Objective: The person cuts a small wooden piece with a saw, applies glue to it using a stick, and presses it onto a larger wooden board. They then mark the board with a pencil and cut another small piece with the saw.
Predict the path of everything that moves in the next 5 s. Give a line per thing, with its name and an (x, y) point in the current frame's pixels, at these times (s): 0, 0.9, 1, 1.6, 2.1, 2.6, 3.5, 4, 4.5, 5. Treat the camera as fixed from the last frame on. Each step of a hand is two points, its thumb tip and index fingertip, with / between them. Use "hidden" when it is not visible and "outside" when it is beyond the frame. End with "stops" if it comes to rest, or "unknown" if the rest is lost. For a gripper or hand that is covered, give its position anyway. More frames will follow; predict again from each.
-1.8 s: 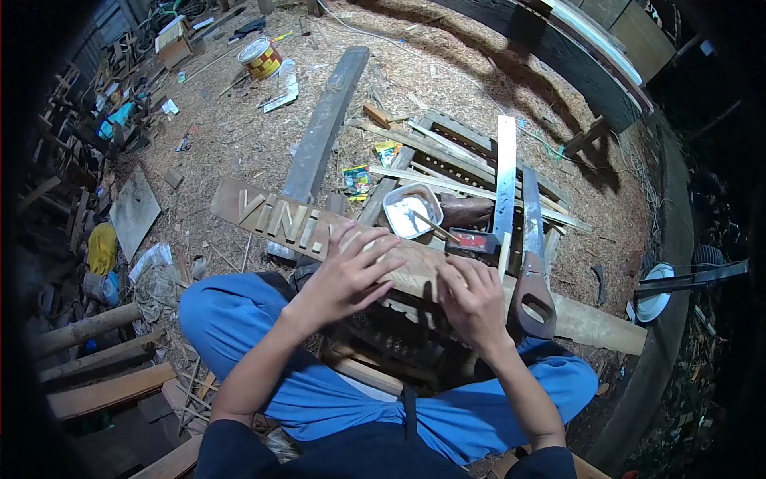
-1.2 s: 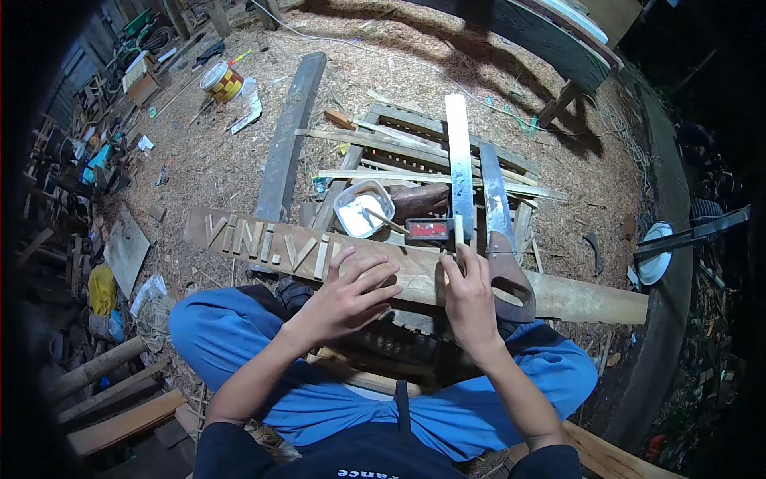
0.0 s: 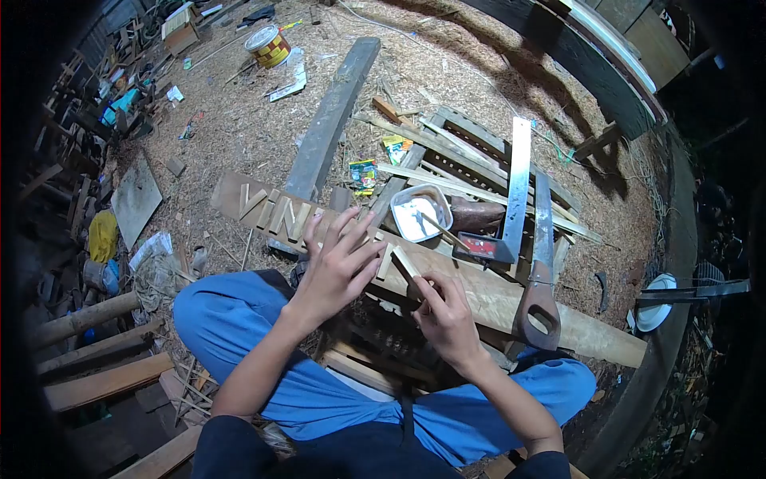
thin pale wooden strip: (413, 271) (407, 271) (407, 271) (406, 272) (406, 270) (406, 270) (407, 270) (413, 278) (436, 318) (444, 307)
right hand: (421, 311)/(417, 276) (414, 309)/(410, 275) (414, 309)/(410, 275) (415, 307)/(409, 277) (415, 306)/(409, 275) (415, 306)/(408, 276) (416, 305)/(409, 277) (420, 312)/(413, 285) (498, 277)/(493, 258) (496, 264)/(491, 265)

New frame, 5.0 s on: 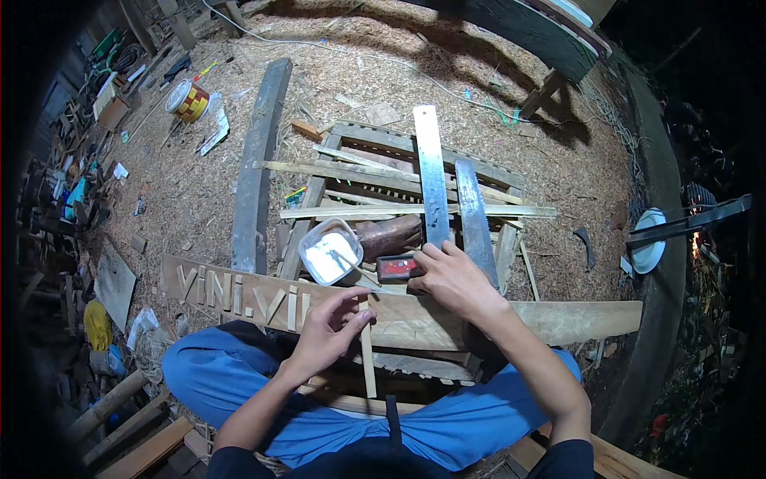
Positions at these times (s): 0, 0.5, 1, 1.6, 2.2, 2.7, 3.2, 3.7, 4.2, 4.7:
thin pale wooden strip: (367, 347) (370, 344) (368, 345) (369, 348) (361, 353) (351, 337) (345, 337) (343, 349) stops
black pencil: hidden hidden hidden hidden (422, 340) (408, 352) (411, 355) (411, 357) stops
left hand: (370, 313)/(370, 288) (371, 311)/(369, 285) (367, 313)/(365, 286) (368, 318)/(362, 285) (332, 324)/(323, 304) (330, 331)/(319, 299) (315, 326)/(317, 315) (302, 332)/(315, 331) (301, 336)/(313, 331) (306, 332)/(315, 321)
right hand: (424, 283)/(421, 283) (422, 281)/(424, 281) (424, 279)/(425, 279) (447, 300)/(432, 290) (373, 357)/(356, 338) (372, 350)/(345, 326) (378, 356)/(346, 334) (372, 359)/(341, 341) (371, 360)/(338, 343) (366, 357)/(341, 337)

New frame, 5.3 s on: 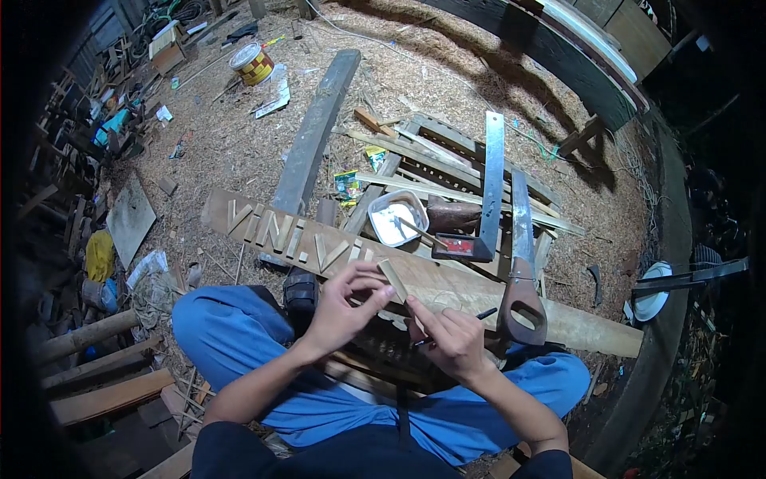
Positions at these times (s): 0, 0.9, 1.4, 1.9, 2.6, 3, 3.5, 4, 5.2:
thin pale wooden strip: (406, 297) (412, 295) (411, 298) (407, 299) (402, 283) (391, 277) stops
black pencil: (456, 328) (462, 324) (457, 323) (452, 325) (447, 314) (439, 305) stops
left hand: (385, 285)/(378, 261) (375, 279)/(369, 249) (367, 270)/(360, 255) (370, 275)/(371, 267) (354, 268)/(351, 243) (354, 270)/(356, 230) (359, 272)/(360, 230) (361, 271)/(363, 230) (361, 274)/(366, 242)
right hand: (414, 325)/(408, 294) (422, 309)/(424, 292) (421, 309)/(423, 292) (413, 312)/(412, 289) (412, 303)/(411, 277) (405, 302)/(400, 273) (405, 300)/(397, 272) (404, 299)/(397, 272) (399, 292)/(397, 268)

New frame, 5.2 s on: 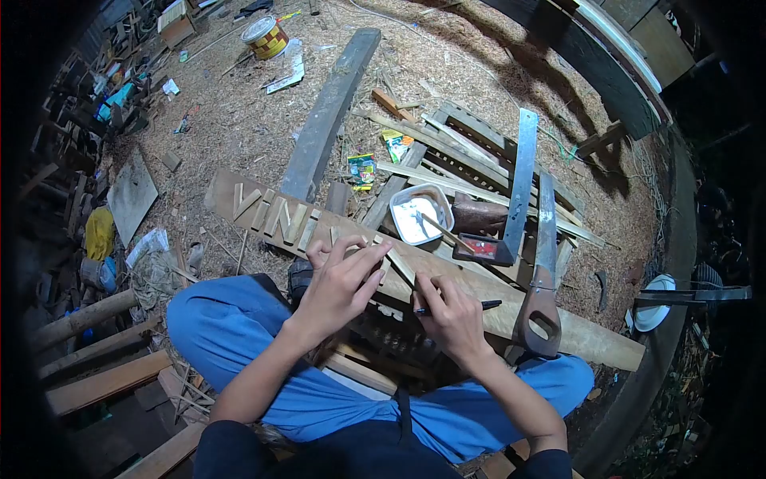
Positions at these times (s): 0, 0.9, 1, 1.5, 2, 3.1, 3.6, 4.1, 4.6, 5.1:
thin pale wooden strip: (412, 277) (411, 278) (411, 278) (411, 278) (411, 278) (410, 278) (409, 278) (408, 277) (417, 289) (421, 289)
right hand: (418, 294)/(419, 271) (419, 295)/(418, 272) (419, 296)/(418, 273) (418, 295)/(418, 271) (418, 294)/(418, 272) (417, 299)/(417, 276) (417, 298)/(417, 275) (416, 298)/(418, 274) (424, 299)/(434, 260) (445, 294)/(438, 274)

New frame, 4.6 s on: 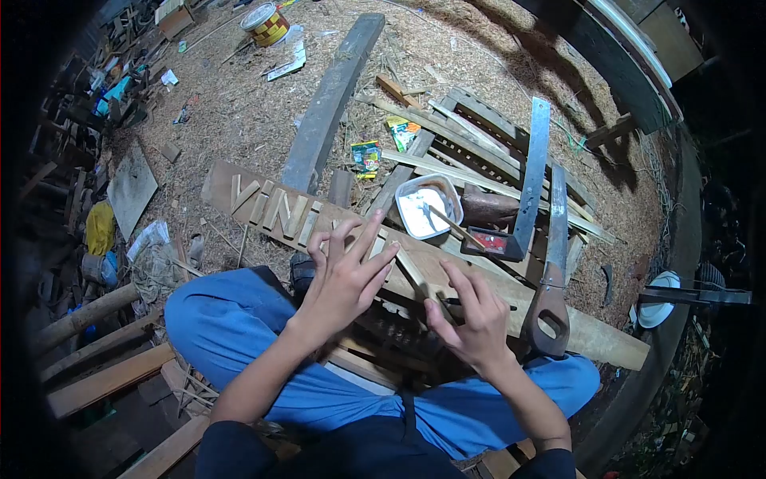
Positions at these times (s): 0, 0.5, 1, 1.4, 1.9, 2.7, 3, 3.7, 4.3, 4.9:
black pencil: (473, 304) (452, 304) (432, 303) (463, 274) (456, 241) stops
right hand: (431, 298)/(443, 257) (454, 293)/(447, 272) (449, 279)/(435, 254) (419, 262)/(413, 242) (412, 251)/(413, 243) (406, 255)/(407, 243) stops

